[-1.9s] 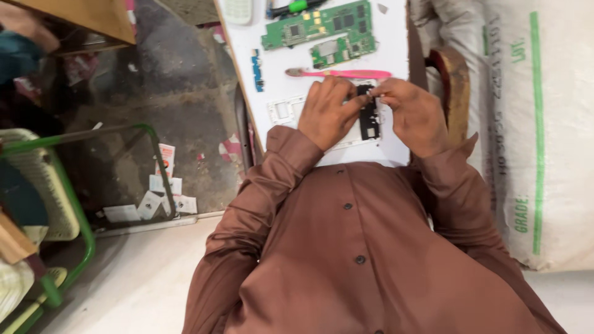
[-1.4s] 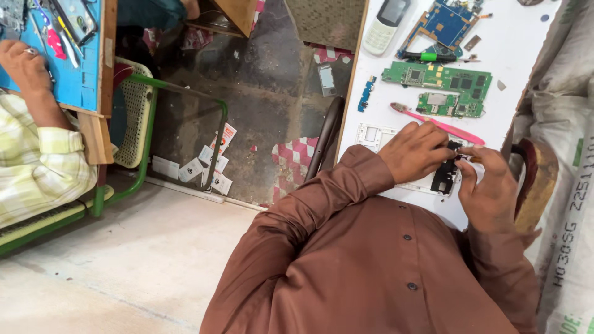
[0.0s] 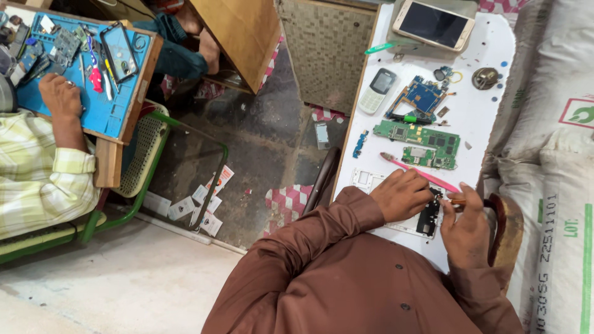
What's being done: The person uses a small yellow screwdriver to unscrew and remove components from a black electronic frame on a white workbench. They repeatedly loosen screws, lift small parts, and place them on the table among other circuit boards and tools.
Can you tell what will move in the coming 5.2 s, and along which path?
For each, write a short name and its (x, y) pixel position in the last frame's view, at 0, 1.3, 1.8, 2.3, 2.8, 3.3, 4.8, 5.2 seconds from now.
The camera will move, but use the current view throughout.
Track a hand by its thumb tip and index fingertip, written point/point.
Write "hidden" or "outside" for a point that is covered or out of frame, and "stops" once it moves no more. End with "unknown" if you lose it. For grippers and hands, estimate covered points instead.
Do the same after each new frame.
small yellow screwdriver: (458, 201) (455, 228) (505, 281) (541, 322) outside outside outside outside
left hand: (424, 205)/(427, 199) (423, 224)/(431, 210) (472, 275)/(482, 262) (506, 311)/(516, 300) (509, 332)/(518, 322) outside/(526, 331) outside outside
right hand: (445, 202)/(463, 186) (447, 225)/(461, 217) (505, 282)/(514, 272) (540, 327)/(554, 317) outside outside outside outside

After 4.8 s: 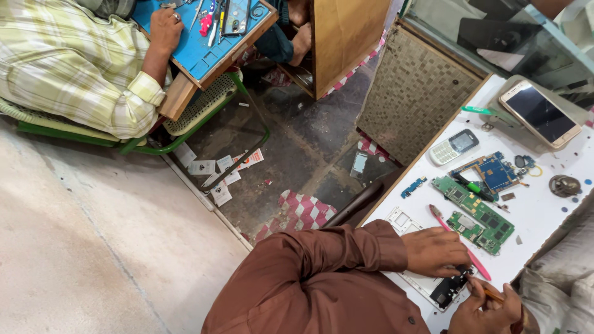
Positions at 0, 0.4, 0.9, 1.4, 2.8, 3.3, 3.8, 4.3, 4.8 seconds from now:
small yellow screwdriver: (490, 292) (492, 303) outside (482, 314) (430, 329) outside outside outside outside
left hand: (454, 277)/(465, 265) (431, 273)/(437, 265) (395, 287)/(397, 281) (389, 258)/(384, 255) (393, 297)/(395, 290) (388, 311)/(391, 304) outside/(409, 331) outside outside
right hand: (481, 283)/(507, 288) (493, 284)/(527, 294) outside (468, 303)/(517, 333) (422, 325)/(440, 333) outside outside outside outside

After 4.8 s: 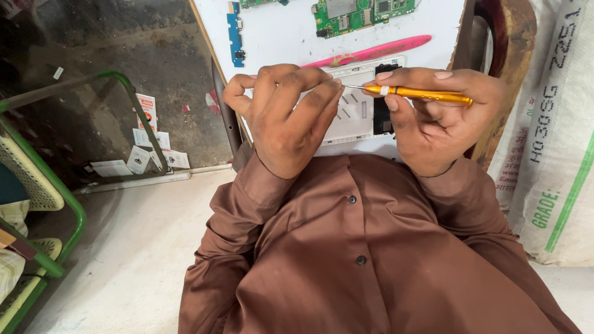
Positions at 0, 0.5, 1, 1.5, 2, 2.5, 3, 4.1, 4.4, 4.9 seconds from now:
small yellow screwdriver: (414, 93) (417, 110) (416, 115) (420, 124) (422, 130) (424, 141) (506, 133) (425, 144) (418, 144) (408, 145)
left hand: (335, 92)/(334, 86) (339, 98)/(339, 94) (340, 102)/(342, 97) (344, 107)/(347, 103) (346, 114)/(350, 112) (348, 124)/(357, 121) (375, 146)/(381, 129) (372, 130)/(378, 107) (368, 132)/(373, 108) (367, 132)/(372, 109)
right hand: (393, 94)/(444, 74) (393, 107)/(447, 92) (392, 112)/(444, 100) (399, 120)/(445, 101) (399, 128)/(453, 117) (402, 135)/(453, 129) (478, 126)/(571, 125) (414, 136)/(462, 154) (411, 134)/(449, 152) (404, 134)/(432, 152)

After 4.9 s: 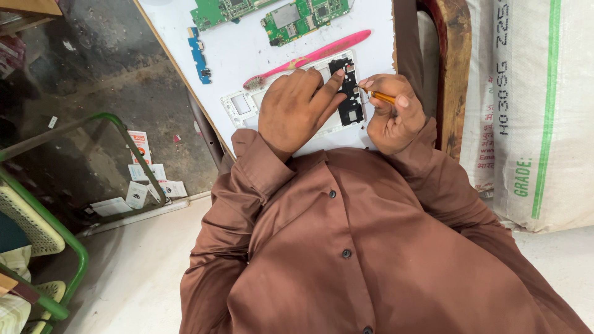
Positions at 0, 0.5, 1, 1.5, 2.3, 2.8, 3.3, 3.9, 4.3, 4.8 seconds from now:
small yellow screwdriver: (381, 96) (366, 93) (362, 95) (362, 94) (363, 97) (360, 102) (370, 102) (361, 111) (366, 114) (349, 110)
left hand: (343, 97)/(342, 72) (343, 100)/(343, 73) (342, 100)/(340, 76) (341, 102)/(338, 77) (338, 105)/(336, 79) (339, 106)/(337, 80) (341, 110)/(338, 84) (343, 112)/(341, 87) (342, 115)/(340, 92) (336, 116)/(334, 92)
right hand: (377, 92)/(399, 92) (357, 94)/(373, 92) (379, 88)/(363, 88) (368, 96)/(365, 85) (353, 99)/(366, 87) (361, 110)/(366, 92) (360, 103)/(367, 87) (362, 113)/(359, 107) (386, 136)/(375, 121) (377, 130)/(382, 125)

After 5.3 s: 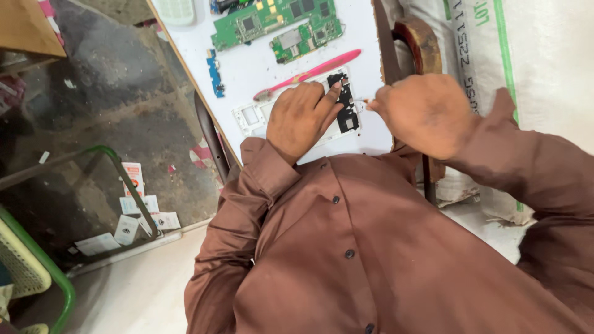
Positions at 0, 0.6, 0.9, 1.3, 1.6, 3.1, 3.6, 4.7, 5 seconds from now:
small yellow screwdriver: (368, 101) (412, 58) (345, 62) (329, 56) (328, 56) (388, 61) (378, 67) (380, 74) (380, 74)
left hand: (339, 108)/(339, 85) (342, 95)/(341, 70) (342, 91)/(337, 75) (342, 89)/(338, 75) (347, 92)/(331, 92) (336, 74)/(323, 57) (335, 72)/(330, 63) (336, 75)/(331, 69) (337, 75)/(332, 70)
right hand: (373, 109)/(388, 106) (411, 56)/(384, 59) (329, 63)/(322, 52) (311, 58)/(307, 51) (311, 60)/(307, 50) (371, 60)/(368, 53) (366, 67)/(360, 62) (363, 73)/(364, 67) (364, 74)/(364, 67)

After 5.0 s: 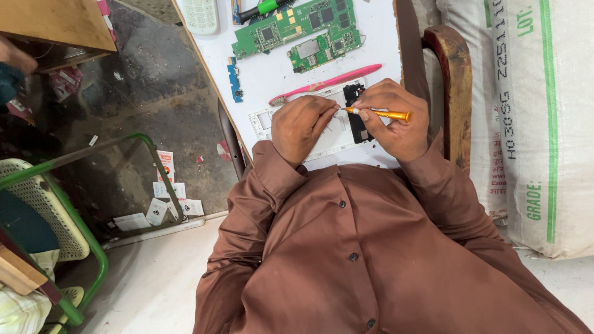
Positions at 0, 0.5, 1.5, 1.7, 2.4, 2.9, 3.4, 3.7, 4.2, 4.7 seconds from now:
small yellow screwdriver: (377, 112) (375, 111) (423, 89) (415, 93) (408, 102) (408, 105) (407, 108) (404, 114) (410, 111) (418, 117)
left hand: (336, 108)/(330, 104) (338, 111)/(331, 106) (348, 117)/(348, 96) (352, 117)/(346, 96) (358, 127)/(356, 117) (357, 125)/(356, 116) (357, 123)/(355, 115) (357, 122)/(356, 114) (363, 131)/(356, 102) (358, 131)/(358, 107)
right hand: (360, 110)/(361, 104) (357, 110)/(356, 106) (409, 94)/(455, 60) (403, 97)/(443, 63) (397, 107)/(439, 70) (394, 110)/(437, 72) (392, 115)/(436, 78) (389, 118)/(430, 88) (395, 116)/(435, 83) (408, 119)/(451, 90)

